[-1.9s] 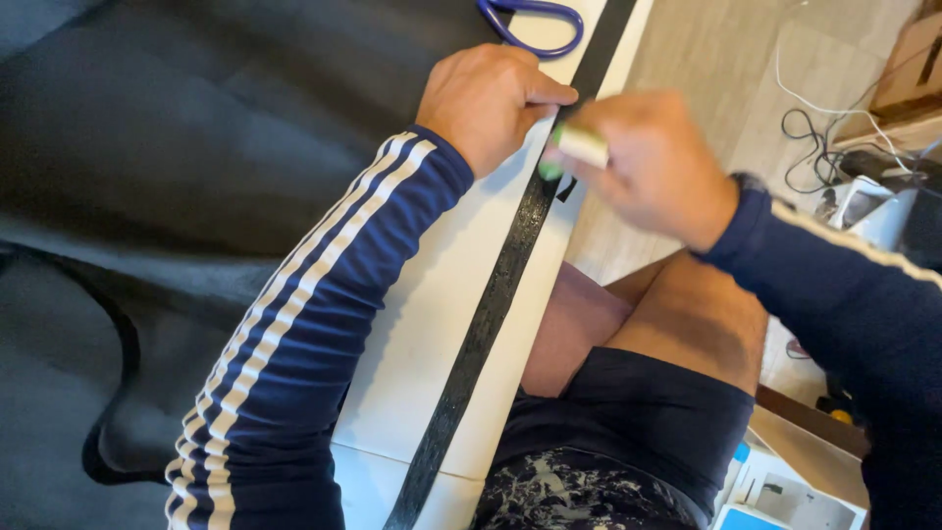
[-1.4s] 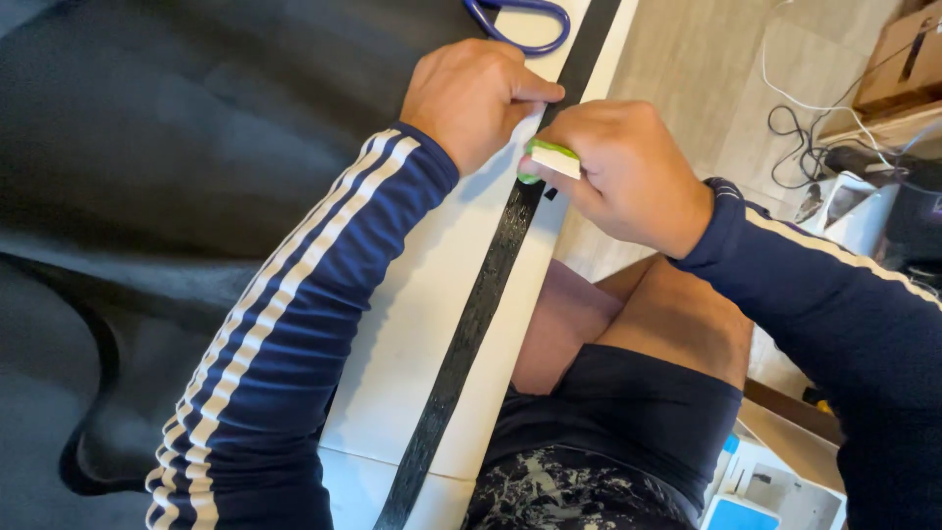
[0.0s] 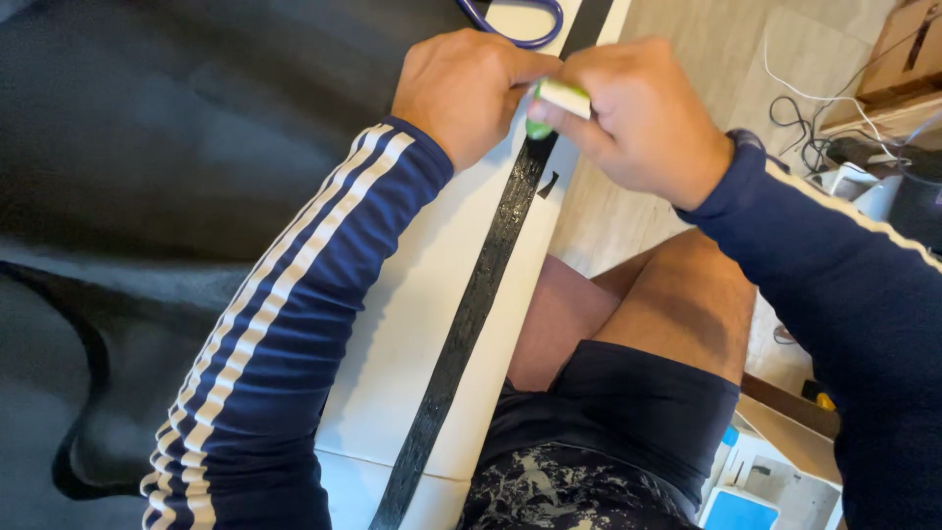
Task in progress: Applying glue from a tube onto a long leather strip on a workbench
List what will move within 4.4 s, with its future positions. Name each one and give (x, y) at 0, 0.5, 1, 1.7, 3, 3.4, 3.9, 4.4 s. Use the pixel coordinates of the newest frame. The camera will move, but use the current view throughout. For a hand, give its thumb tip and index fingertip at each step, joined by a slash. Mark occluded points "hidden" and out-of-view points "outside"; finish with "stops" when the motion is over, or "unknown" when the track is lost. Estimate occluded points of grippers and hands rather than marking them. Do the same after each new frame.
green and white glue tube: (553, 105) (567, 82) (582, 50) (588, 59) (608, 35) (598, 63) (600, 39) (584, 48)
left hand: (513, 87)/(564, 81) (512, 82)/(564, 63) (520, 86)/(550, 80) (517, 82)/(554, 71) (543, 32)/outside (539, 32)/outside (536, 35)/outside (536, 50)/outside
right hand: (532, 92)/(573, 102) (544, 72)/(582, 86) (561, 65)/(573, 73) (573, 70)/(592, 83) (583, 49)/(604, 76) (578, 61)/(611, 81) (579, 40)/(620, 68) (563, 52)/(608, 77)

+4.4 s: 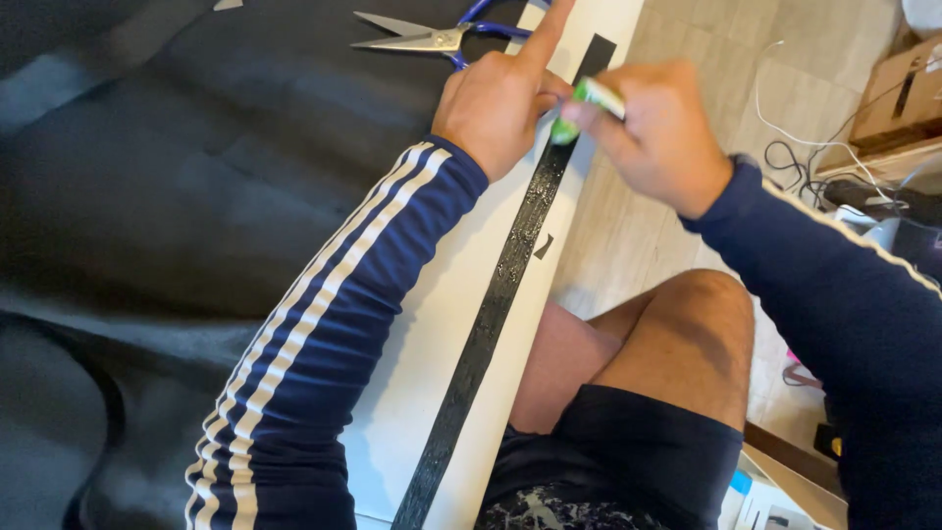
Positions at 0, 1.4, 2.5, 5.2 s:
green and white glue tube: (584, 105) (603, 98) (633, 29) hidden
left hand: (541, 104)/outside (520, 103)/outside (525, 104)/outside (530, 102)/(542, 100)
right hand: (566, 109)/(606, 129) (586, 96)/(607, 112) (618, 24)/(643, 38) unknown

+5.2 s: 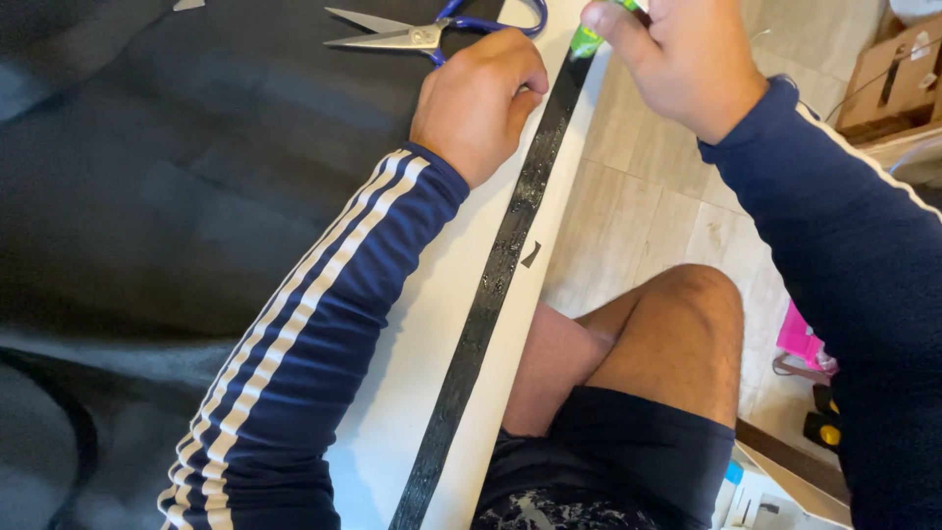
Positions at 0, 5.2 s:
left hand: (521, 93)/(533, 91) (514, 111)/(546, 99)

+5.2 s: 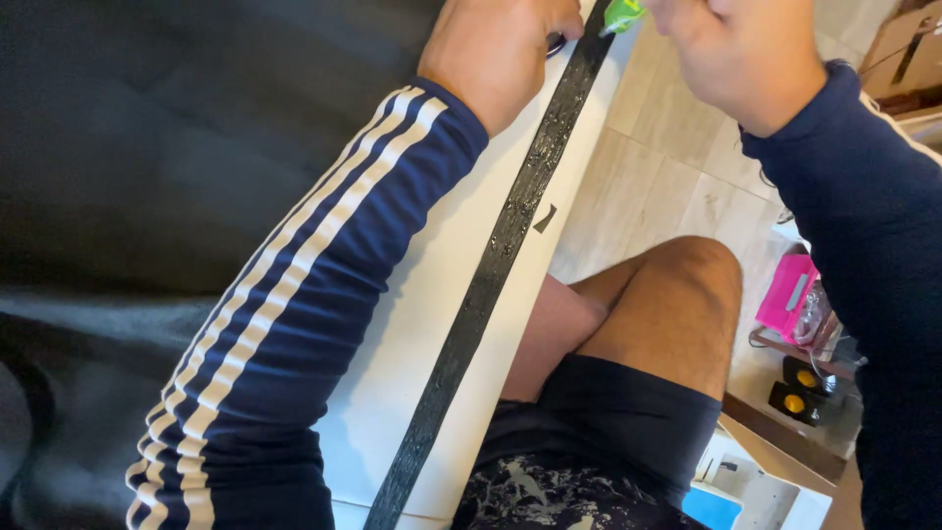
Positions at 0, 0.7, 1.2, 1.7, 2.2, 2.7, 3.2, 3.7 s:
left hand: (541, 43)/(579, 31) (538, 30)/(574, 22) outside unknown

